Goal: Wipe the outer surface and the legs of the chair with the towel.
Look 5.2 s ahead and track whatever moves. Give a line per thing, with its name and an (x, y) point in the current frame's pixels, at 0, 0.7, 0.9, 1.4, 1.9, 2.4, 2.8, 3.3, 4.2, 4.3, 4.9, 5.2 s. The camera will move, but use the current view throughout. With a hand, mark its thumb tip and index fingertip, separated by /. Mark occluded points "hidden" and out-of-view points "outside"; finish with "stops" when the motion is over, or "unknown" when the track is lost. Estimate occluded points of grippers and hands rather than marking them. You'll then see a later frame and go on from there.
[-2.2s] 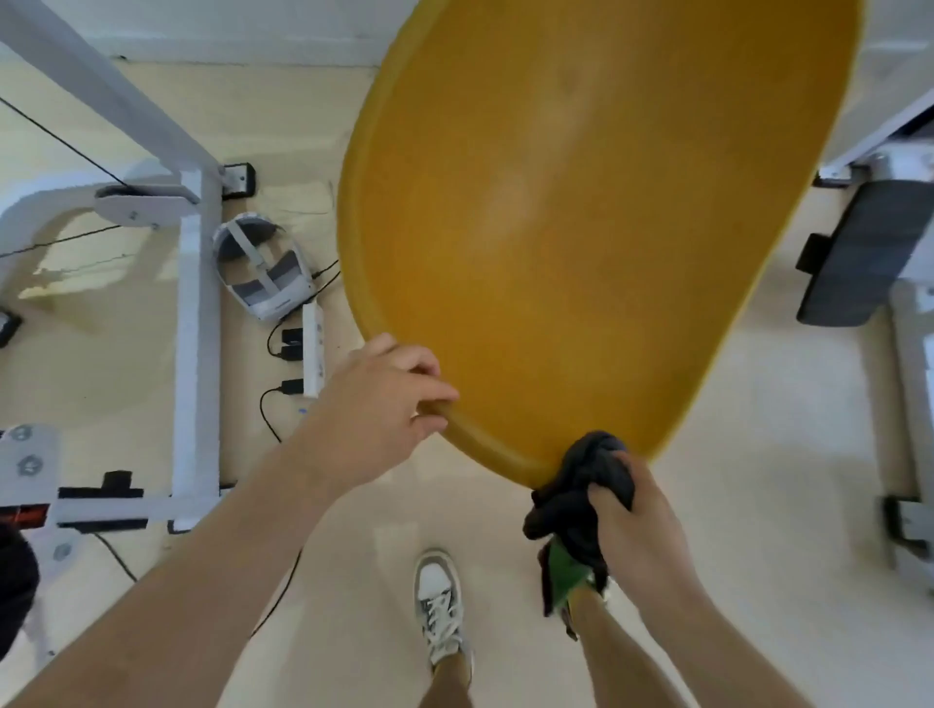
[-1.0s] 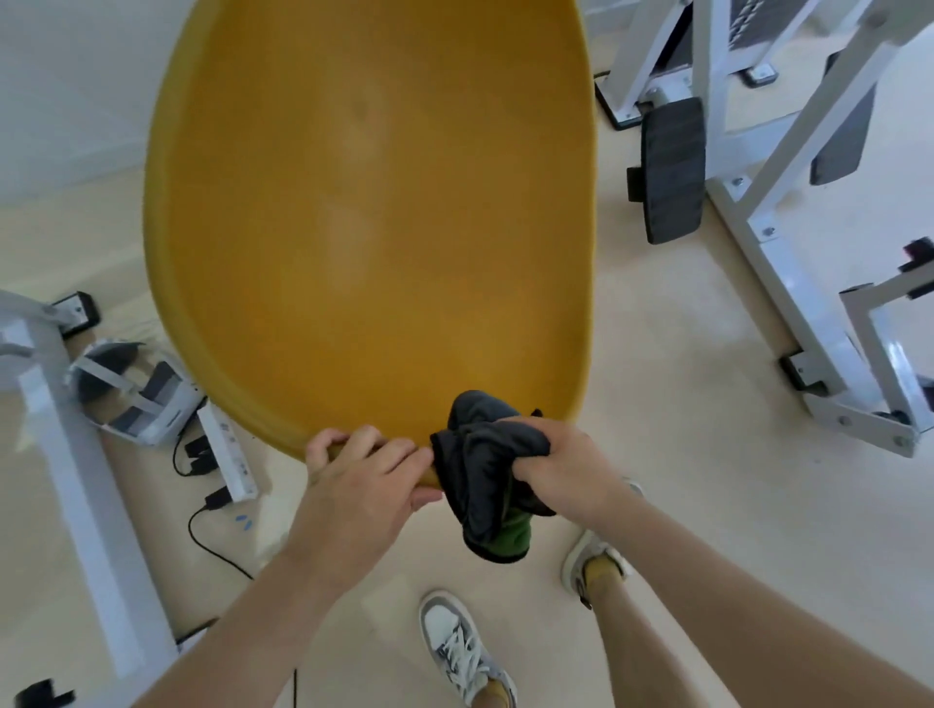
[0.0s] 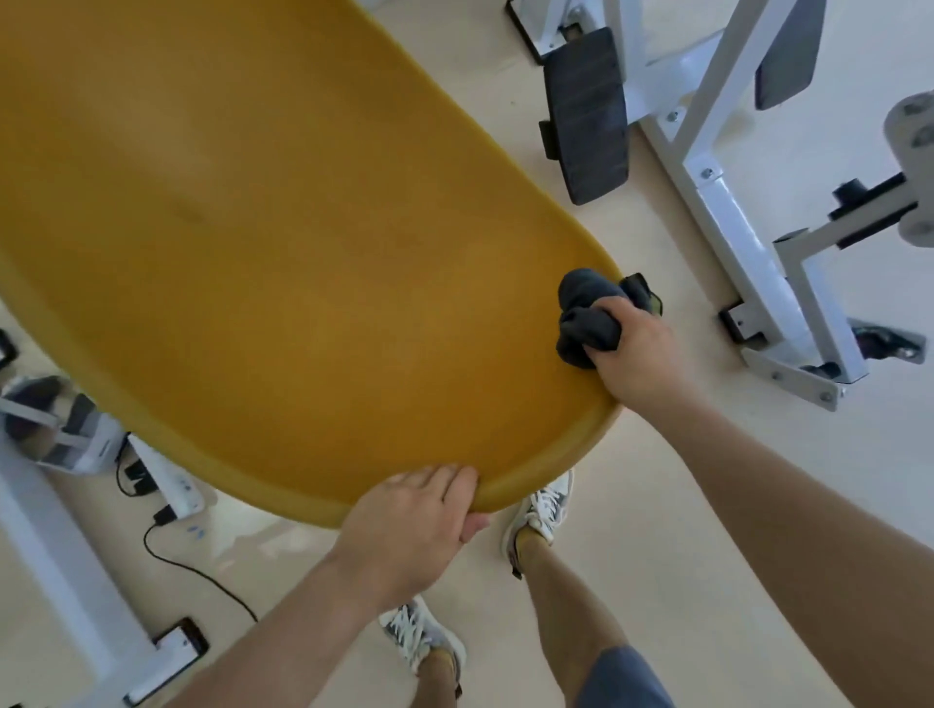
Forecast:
yellow plastic chair: (270, 248) (354, 336) (346, 341) (369, 358) (369, 358) (369, 358) (369, 358) (369, 358) (395, 332) (399, 327) (382, 334) (393, 329)
dark gray and green towel: (595, 311) (709, 275) (735, 426) (772, 580) (672, 481) (709, 540) (682, 514) (705, 522) (665, 428) (676, 485) (636, 440) (645, 421)
left hand: (489, 505)/(465, 482) (699, 430)/(670, 402) (688, 459)/(694, 439) (778, 545)/(751, 517) (606, 446)/(628, 436) (679, 504)/(708, 508) (672, 522)/(672, 518) (719, 511)/(719, 494) (734, 402)/(750, 365) (735, 400)/(750, 360) (736, 422)/(759, 363) (717, 452)/(734, 399)
right hand: (590, 337)/(585, 314) (706, 308)/(706, 266) (747, 449)/(757, 430) (771, 513)/(764, 512) (682, 470)/(680, 457) (698, 502)/(711, 479) (692, 481)/(692, 469) (751, 513)/(740, 485) (727, 397)/(771, 374) (667, 469)/(717, 457) (702, 400)/(745, 387) (693, 398)/(728, 374)

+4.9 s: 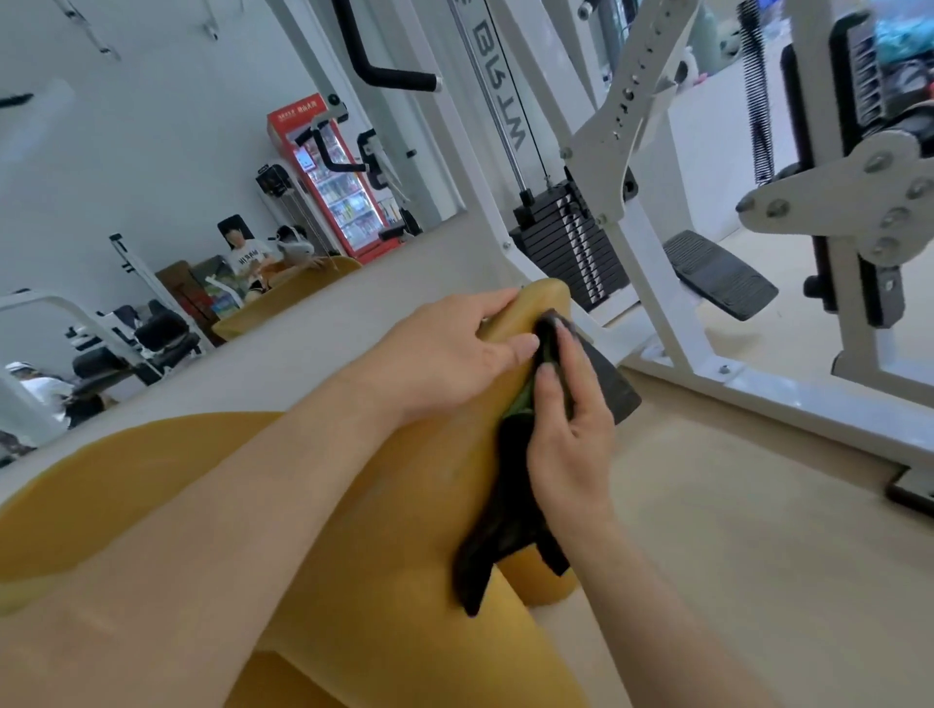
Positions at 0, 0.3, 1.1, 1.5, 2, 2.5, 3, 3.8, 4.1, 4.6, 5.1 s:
yellow plastic chair: (328, 518) (342, 514) (322, 528) (339, 534) (356, 537) (356, 544) (318, 558) (338, 559) (294, 543) (373, 550) (383, 542)
dark gray and green towel: (517, 467) (532, 447) (561, 396) (475, 469) (476, 470) (489, 496) (463, 497) (506, 468) (466, 483) (534, 428) (514, 446)
left hand: (540, 333)/(528, 278) (491, 344)/(498, 300) (459, 349)/(484, 328) (468, 329)/(490, 297) (477, 327)/(502, 318) (488, 315)/(510, 304) (433, 365)/(463, 319) (393, 396)/(426, 340) (417, 356)/(450, 363) (478, 350)/(483, 321) (499, 320)/(481, 344)
right hand: (541, 363)/(553, 314) (549, 378)/(566, 335) (572, 308)/(571, 271) (523, 384)/(522, 319) (511, 358)/(518, 298) (508, 409)/(515, 347) (467, 431)/(476, 372) (513, 390)/(531, 322) (493, 402)/(502, 326) (562, 337)/(573, 273) (524, 393)/(543, 321)

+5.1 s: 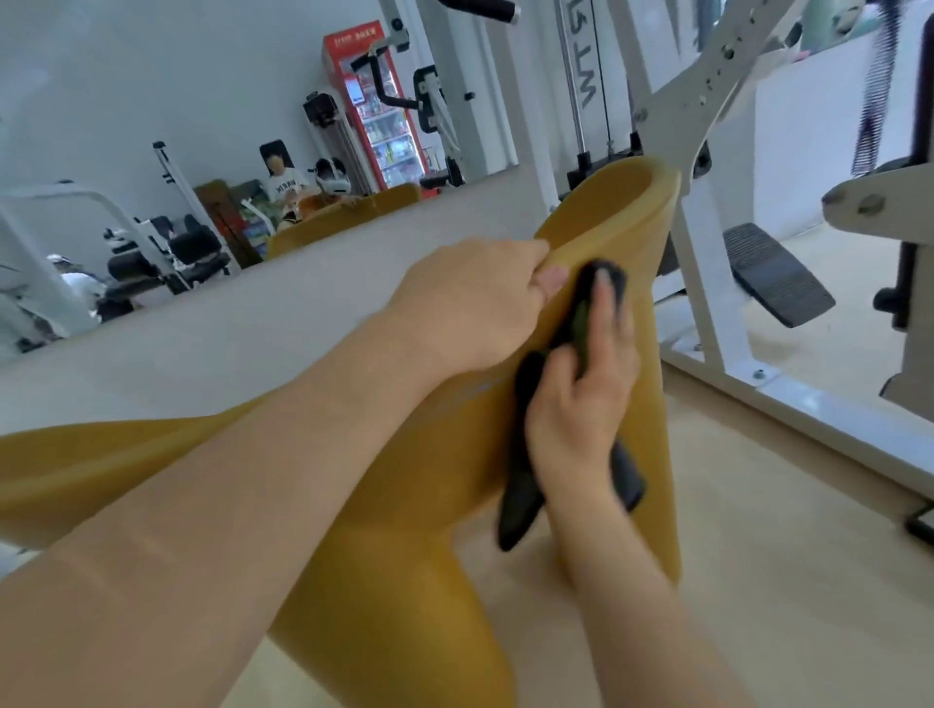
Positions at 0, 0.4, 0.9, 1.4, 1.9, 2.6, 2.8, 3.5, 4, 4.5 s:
yellow plastic chair: (394, 474) (394, 474) (334, 492) (340, 492) (322, 505) (232, 573) (154, 563) (240, 567) stops
dark gray and green towel: (547, 401) (608, 400) (544, 398) (584, 395) (545, 418) (533, 416) (455, 558) outside outside (539, 670)
left hand: (562, 262)/(534, 288) (497, 315)/(533, 257) (491, 294)/(489, 290) (479, 303)/(494, 288) (446, 317)/(464, 306) (330, 371)/(364, 311) (344, 427)/(379, 387) (452, 542)/(469, 569) (451, 515)/(466, 545) (550, 622)/(552, 602)
right hand: (568, 348)/(604, 274) (648, 301)/(674, 229) (523, 332)/(517, 258) (568, 234)/(539, 220) (535, 307)/(514, 255) (520, 354)/(541, 293) (461, 514)/(443, 457) (523, 508)/(563, 610) (607, 634)/(600, 619) (598, 511)/(573, 511)

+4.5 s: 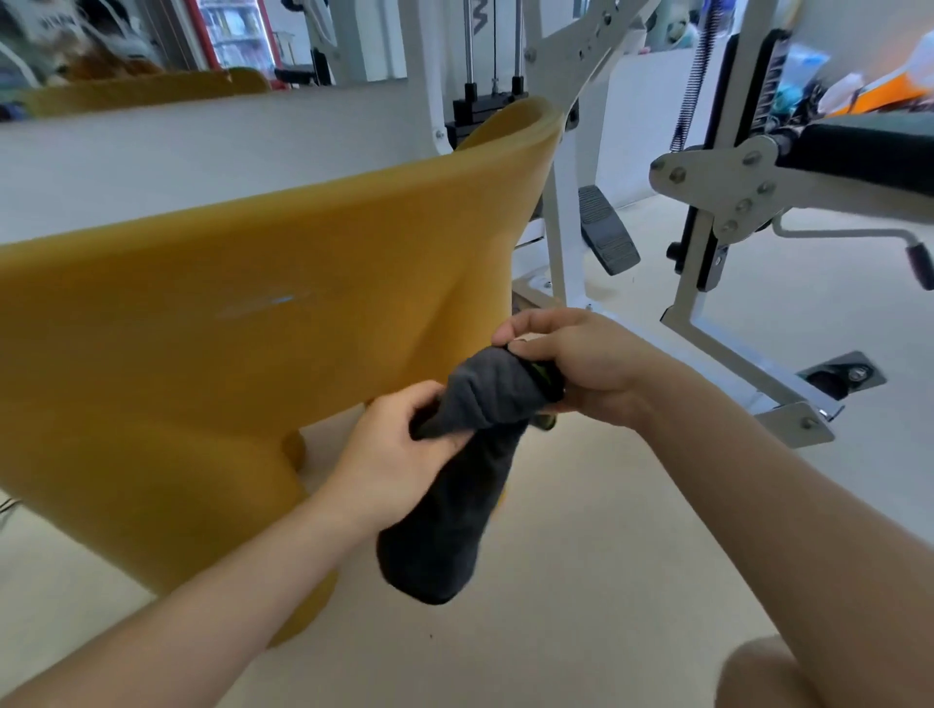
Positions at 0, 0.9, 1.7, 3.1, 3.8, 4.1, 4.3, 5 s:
yellow plastic chair: (255, 358) (255, 358) (255, 358) (329, 299) (355, 318) (351, 307) (346, 303) (346, 301)
dark gray and green towel: (467, 453) (471, 414) (445, 412) (439, 301) (487, 293) (468, 303) (469, 280) (466, 286)
left hand: (479, 417)/(481, 403) (347, 436)/(370, 429) (449, 382)/(417, 345) (468, 155)/(485, 150) (475, 158)/(447, 157) (432, 175)/(454, 126) (422, 168)/(442, 114) (419, 163)/(447, 109)
right hand: (511, 347)/(497, 342) (528, 337)/(544, 319) (410, 311)/(421, 292) (489, 231)/(526, 190) (464, 243)/(500, 213) (516, 207)/(531, 181) (436, 229)/(470, 187) (533, 169)/(552, 141)

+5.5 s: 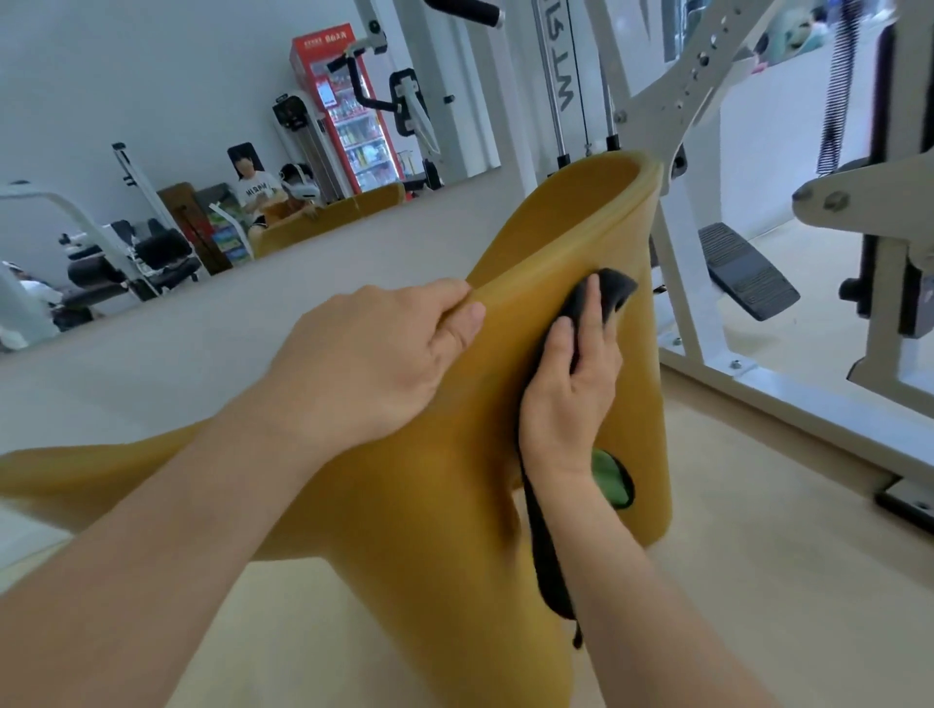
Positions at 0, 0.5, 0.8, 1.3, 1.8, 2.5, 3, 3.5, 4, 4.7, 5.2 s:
yellow plastic chair: (409, 460) (421, 441) (442, 449) (463, 415) (509, 381) (414, 430) (371, 455) (362, 467) (360, 473) (363, 443) (283, 485)
dark gray and green towel: (562, 431) (556, 429) (539, 534) (563, 480) (572, 429) (551, 386) (545, 390) (518, 448) (506, 472) (494, 421) (404, 473)
left hand: (483, 309)/(483, 290) (541, 266)/(533, 265) (543, 268)/(539, 273) (568, 259)/(540, 265) (614, 231)/(590, 226) (460, 301)/(471, 331) (382, 361)/(399, 363) (431, 311)/(426, 347) (458, 312)/(447, 345) (431, 297)/(447, 324) (312, 363)/(348, 369)
right hand: (568, 323)/(598, 279) (597, 313)/(615, 276) (582, 398)/(589, 379) (598, 375)/(610, 358) (607, 377)/(618, 359) (571, 302)/(603, 252) (588, 263)/(615, 218) (602, 285)/(625, 254) (563, 320)/(595, 269) (468, 342)/(462, 284) (352, 358)/(336, 331)

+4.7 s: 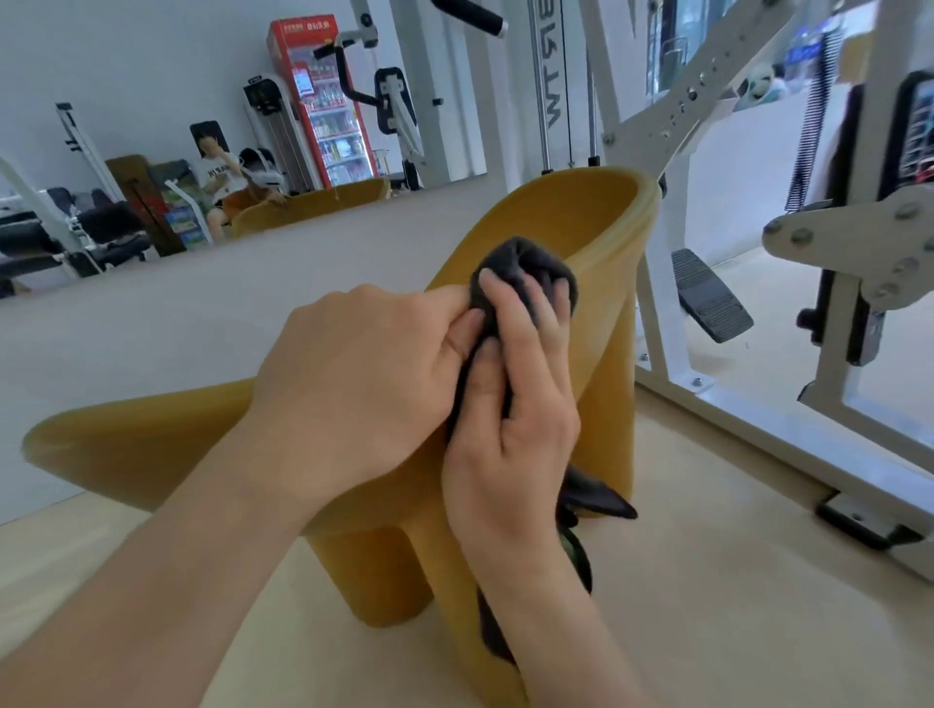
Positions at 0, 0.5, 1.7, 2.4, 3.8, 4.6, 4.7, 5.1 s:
yellow plastic chair: (409, 431) (320, 472) (74, 556) stops
dark gray and green towel: (525, 416) (439, 465) outside (335, 559) (255, 508) (286, 704) (270, 706) (217, 669)
left hand: (482, 283)/(480, 315) (352, 344)/(377, 354) (35, 501)/outside (307, 457)/(346, 409) (88, 475)/(91, 427) (226, 577)/(253, 561) (195, 581)/(239, 566) (191, 591)/(192, 569)
right hand: (504, 335)/(499, 275) (393, 341)/(369, 313) (44, 521)/outside (377, 507)/(362, 443) (273, 465)/(216, 424) (269, 601)/(239, 561) (250, 610)/(252, 545) (225, 541)/(204, 544)

